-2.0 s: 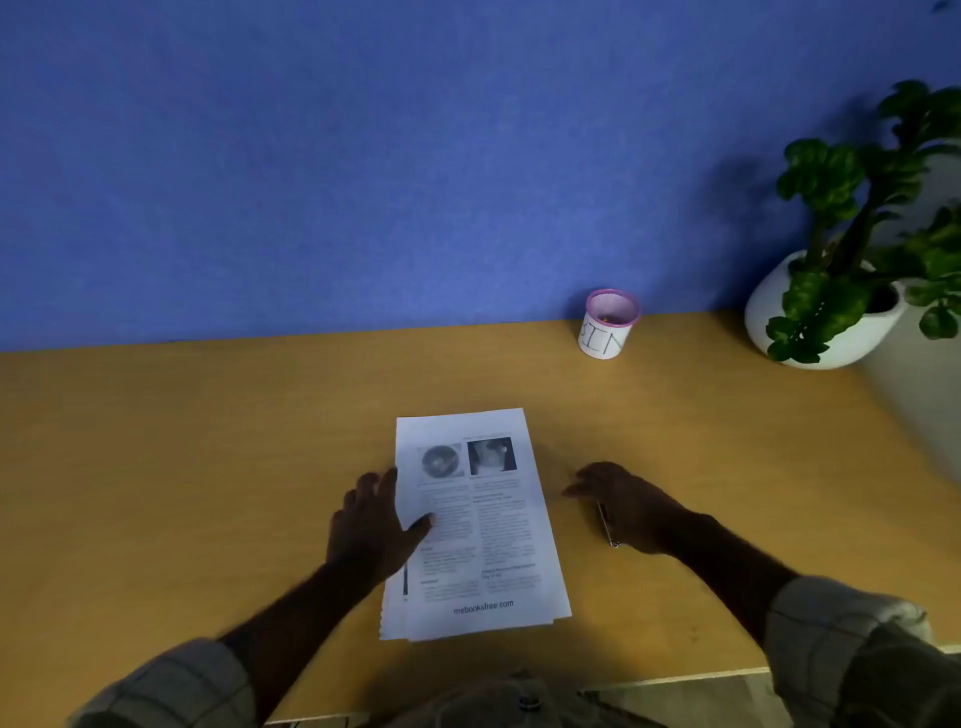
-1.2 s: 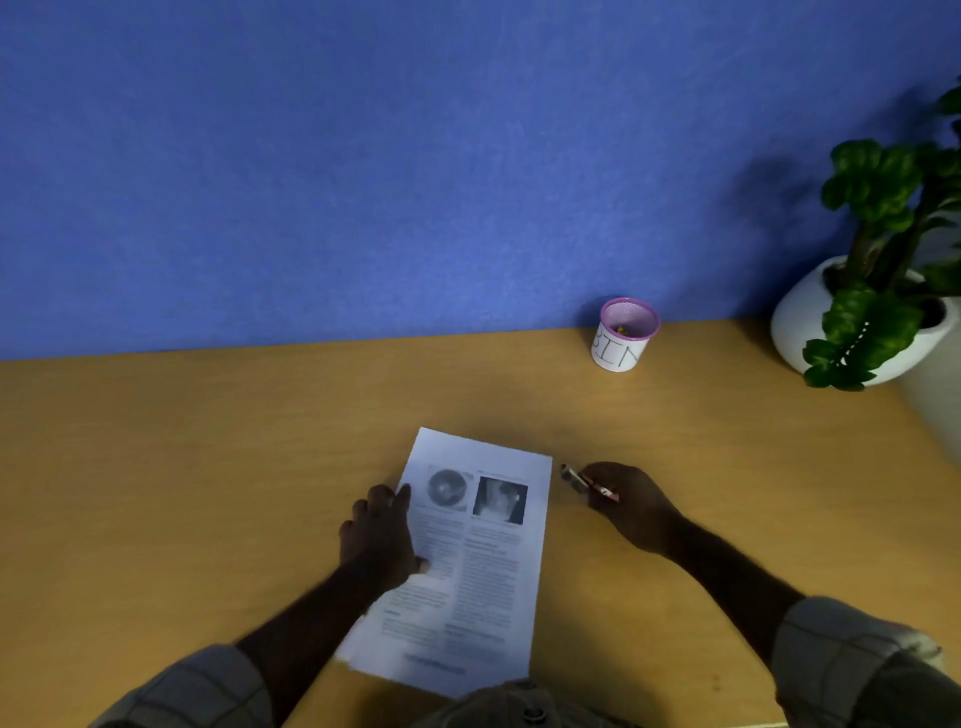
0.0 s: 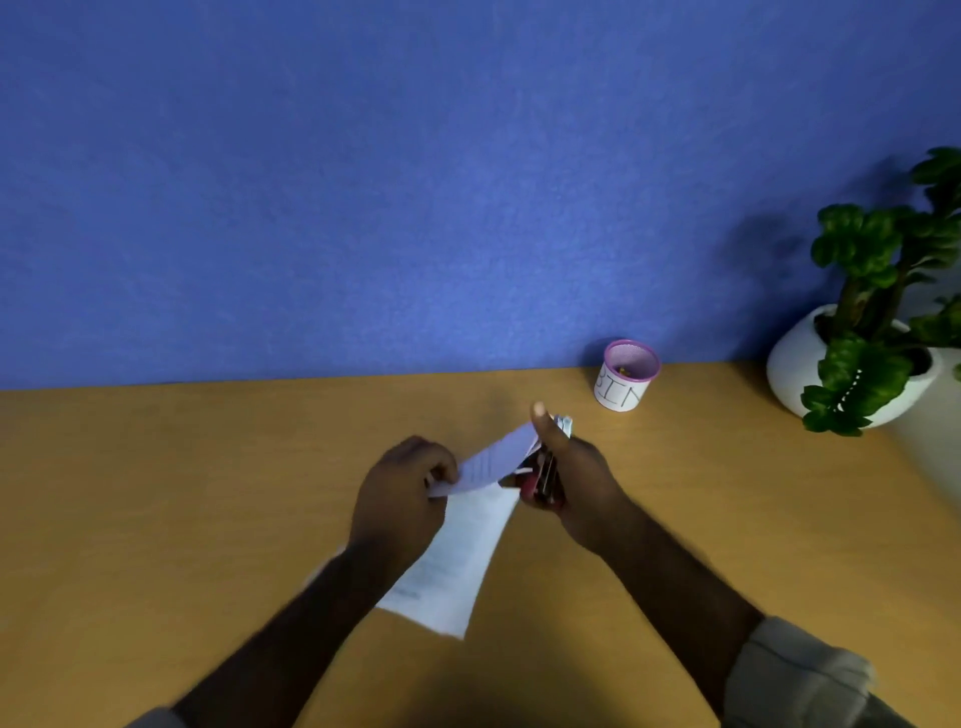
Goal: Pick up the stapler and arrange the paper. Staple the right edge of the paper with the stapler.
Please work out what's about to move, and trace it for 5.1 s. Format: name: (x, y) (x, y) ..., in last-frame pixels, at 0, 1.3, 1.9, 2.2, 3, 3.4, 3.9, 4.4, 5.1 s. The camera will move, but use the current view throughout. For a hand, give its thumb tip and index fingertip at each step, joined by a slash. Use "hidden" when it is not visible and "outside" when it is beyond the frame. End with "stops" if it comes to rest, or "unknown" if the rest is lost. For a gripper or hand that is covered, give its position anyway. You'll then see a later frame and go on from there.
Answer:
stack of printed white papers: (458, 533) (438, 514) stops
small metal and pink stapler: (547, 465) (575, 588) (569, 581) (563, 579) (556, 578) (554, 577) (560, 580) (561, 586) (572, 575)
left hand: (426, 491)/(446, 485) (495, 577)/(500, 545) (528, 581)/(522, 535) stops
right hand: (523, 415)/(519, 446) (566, 561)/(568, 562) (564, 581)/(555, 561) (565, 590)/(557, 570) (561, 586)/(553, 568) (555, 582)/(552, 568) (547, 573)/(548, 568) (544, 569)/(560, 567) (557, 574)/(561, 566)

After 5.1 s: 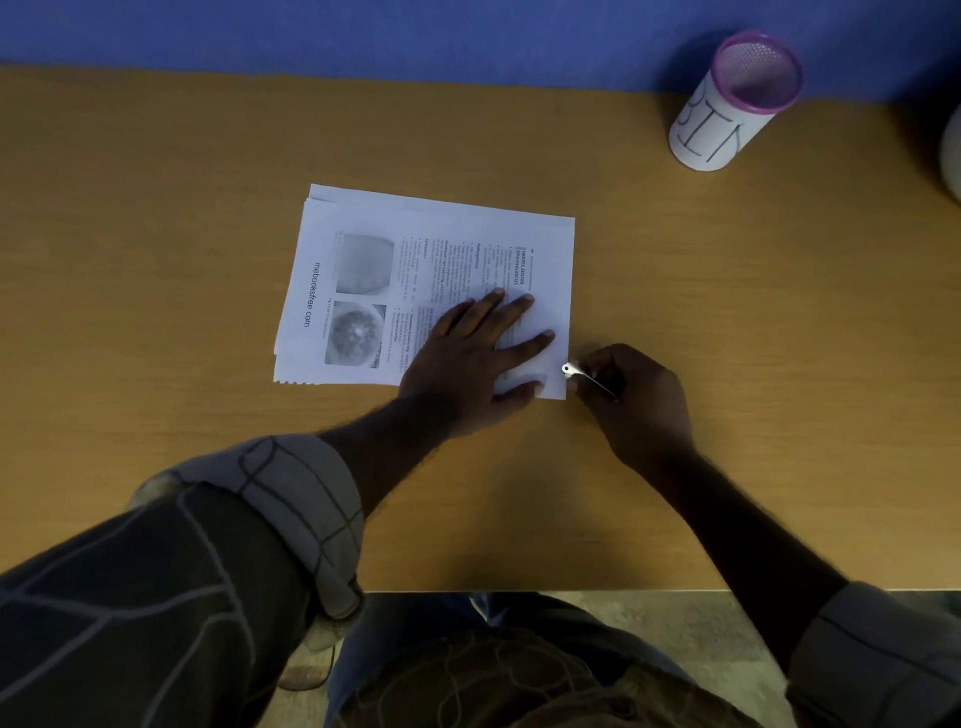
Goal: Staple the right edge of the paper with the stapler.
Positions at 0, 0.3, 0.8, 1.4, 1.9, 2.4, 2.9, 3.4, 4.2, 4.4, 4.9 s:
small metal and pink stapler: (593, 381) (574, 384) (573, 375) (567, 379) (564, 378) (575, 374) (573, 382) (587, 388) (574, 379) stops
right hand: (573, 378)/(580, 370) (564, 385)/(565, 367) (556, 366)/(562, 364) (562, 381)/(565, 374) (558, 378)/(557, 370) (553, 366)/(569, 368) (556, 360)/(572, 367) (570, 346)/(578, 363) (576, 389)/(570, 366) stops

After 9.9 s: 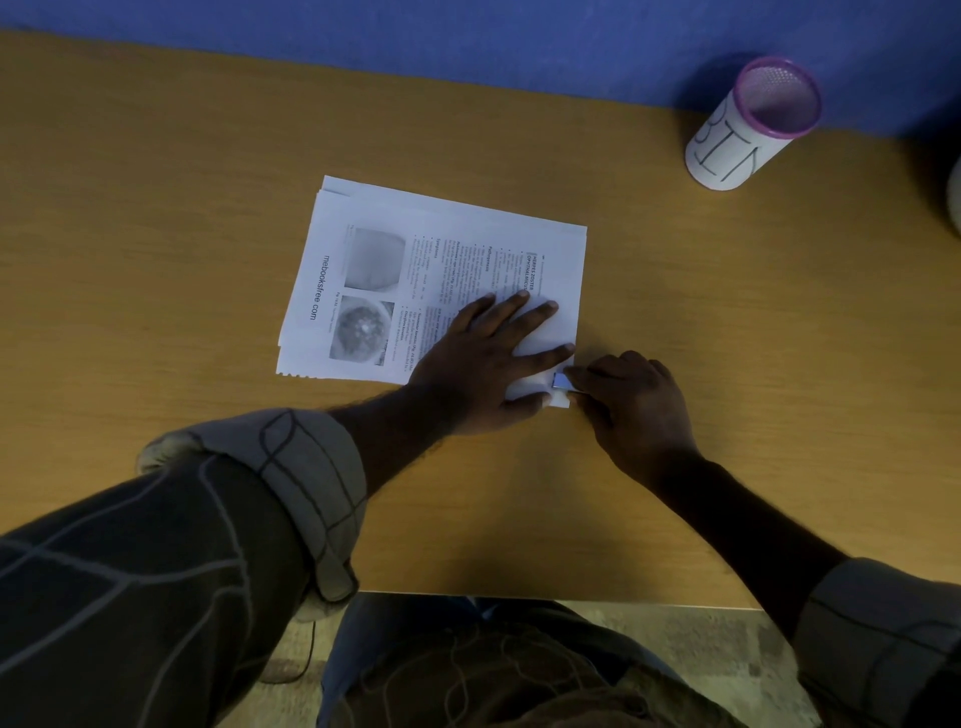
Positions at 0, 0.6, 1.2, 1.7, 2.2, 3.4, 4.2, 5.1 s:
small metal and pink stapler: (568, 384) (569, 385) (570, 386) (566, 384) (569, 383) (584, 375) (616, 376) (603, 376)
right hand: (583, 396)/(575, 375) (581, 394)/(573, 379) (582, 399)/(576, 377) (578, 397)/(568, 376) (582, 396)/(578, 372) (589, 387)/(589, 366) (617, 386)/(617, 364) (597, 380)/(601, 355)

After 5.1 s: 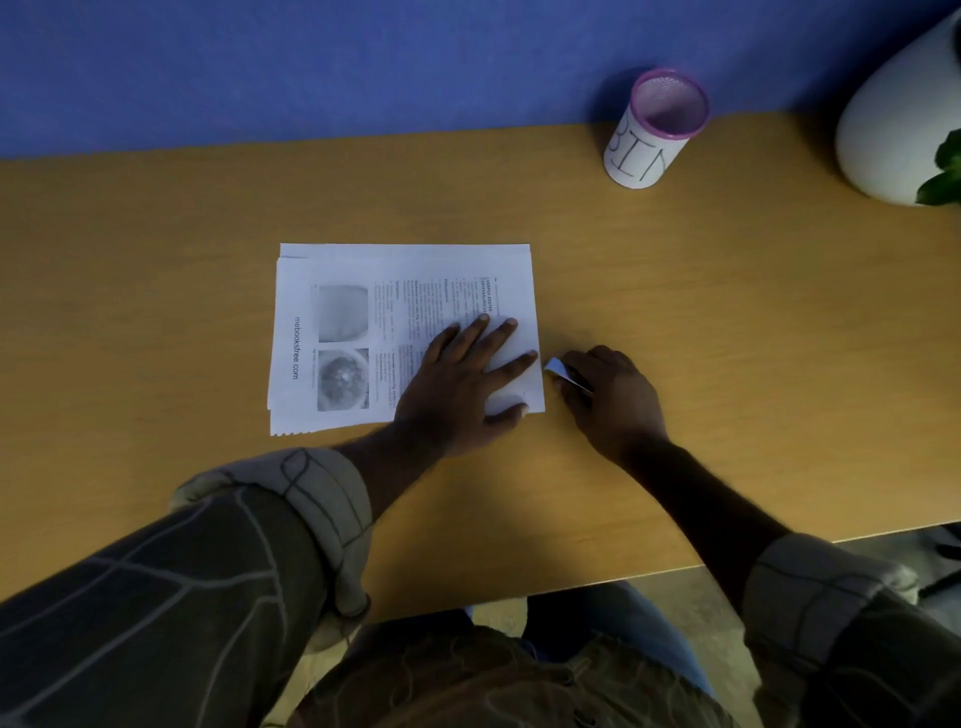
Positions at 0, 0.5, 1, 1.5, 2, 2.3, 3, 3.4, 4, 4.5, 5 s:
small metal and pink stapler: (569, 377) (593, 360) (589, 373) (560, 402) (557, 395) (557, 393) (554, 396) (555, 403) (554, 396) (552, 403) (546, 410)
left hand: (520, 406)/(525, 347) (521, 402)/(524, 345) (519, 404)/(524, 345) (520, 403)/(526, 348) (519, 405)/(527, 355) (517, 404)/(527, 354) (520, 408)/(527, 359) (507, 393)/(527, 356) (512, 397)/(527, 355) (509, 390)/(527, 355) (510, 388)/(526, 354)
right hand: (564, 381)/(564, 358) (576, 339)/(576, 353) (575, 380)/(567, 363) (546, 408)/(538, 390) (542, 399)/(537, 386) (540, 398)/(531, 384) (541, 409)/(531, 387) (547, 413)/(536, 388) (542, 402)/(531, 383) (539, 412)/(529, 390) (547, 418)/(541, 390)

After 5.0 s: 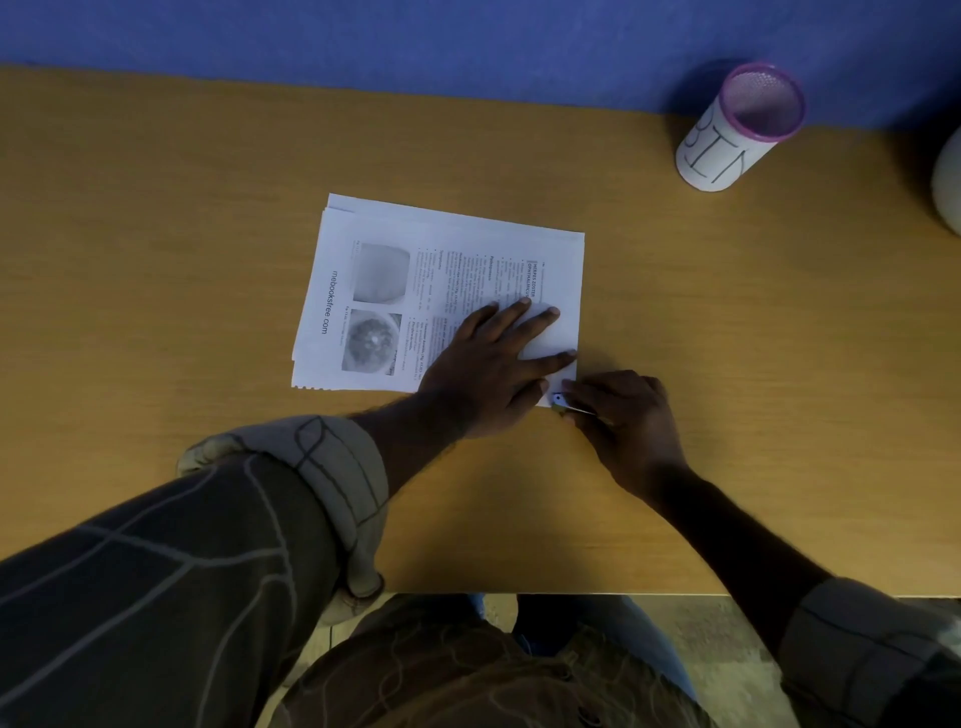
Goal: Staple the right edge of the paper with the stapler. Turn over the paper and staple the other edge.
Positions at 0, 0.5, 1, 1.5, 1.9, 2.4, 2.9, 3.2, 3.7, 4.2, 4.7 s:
stack of printed white papers: (444, 303) (444, 303) (444, 303) (444, 303) (444, 303) (444, 303) (450, 310) (458, 296) (567, 222) (431, 299) (450, 379)
small metal and pink stapler: (577, 407) (584, 401) (565, 415) (618, 349) (644, 369) (661, 393) (661, 393) (661, 393) (661, 393) (661, 393) hidden
left hand: (542, 378)/(563, 346) (542, 377)/(563, 346) (542, 379)/(563, 346) (534, 407)/(551, 325) (518, 413)/(553, 326) (523, 421)/(553, 342) (510, 414)/(531, 350) (516, 419)/(538, 323) (530, 122)/(536, 79) (464, 146)/(435, 151) (444, 276)/(442, 249)
right hand: (576, 416)/(574, 385) (573, 408)/(565, 385) (569, 418)/(564, 402) (607, 350)/(606, 329) (628, 363)/(647, 331) (594, 313)/(607, 256) (546, 302)/(576, 263) (573, 310)/(576, 306) (627, 174)/(614, 84) (597, 256)/(585, 259) (606, 302)/(626, 276)

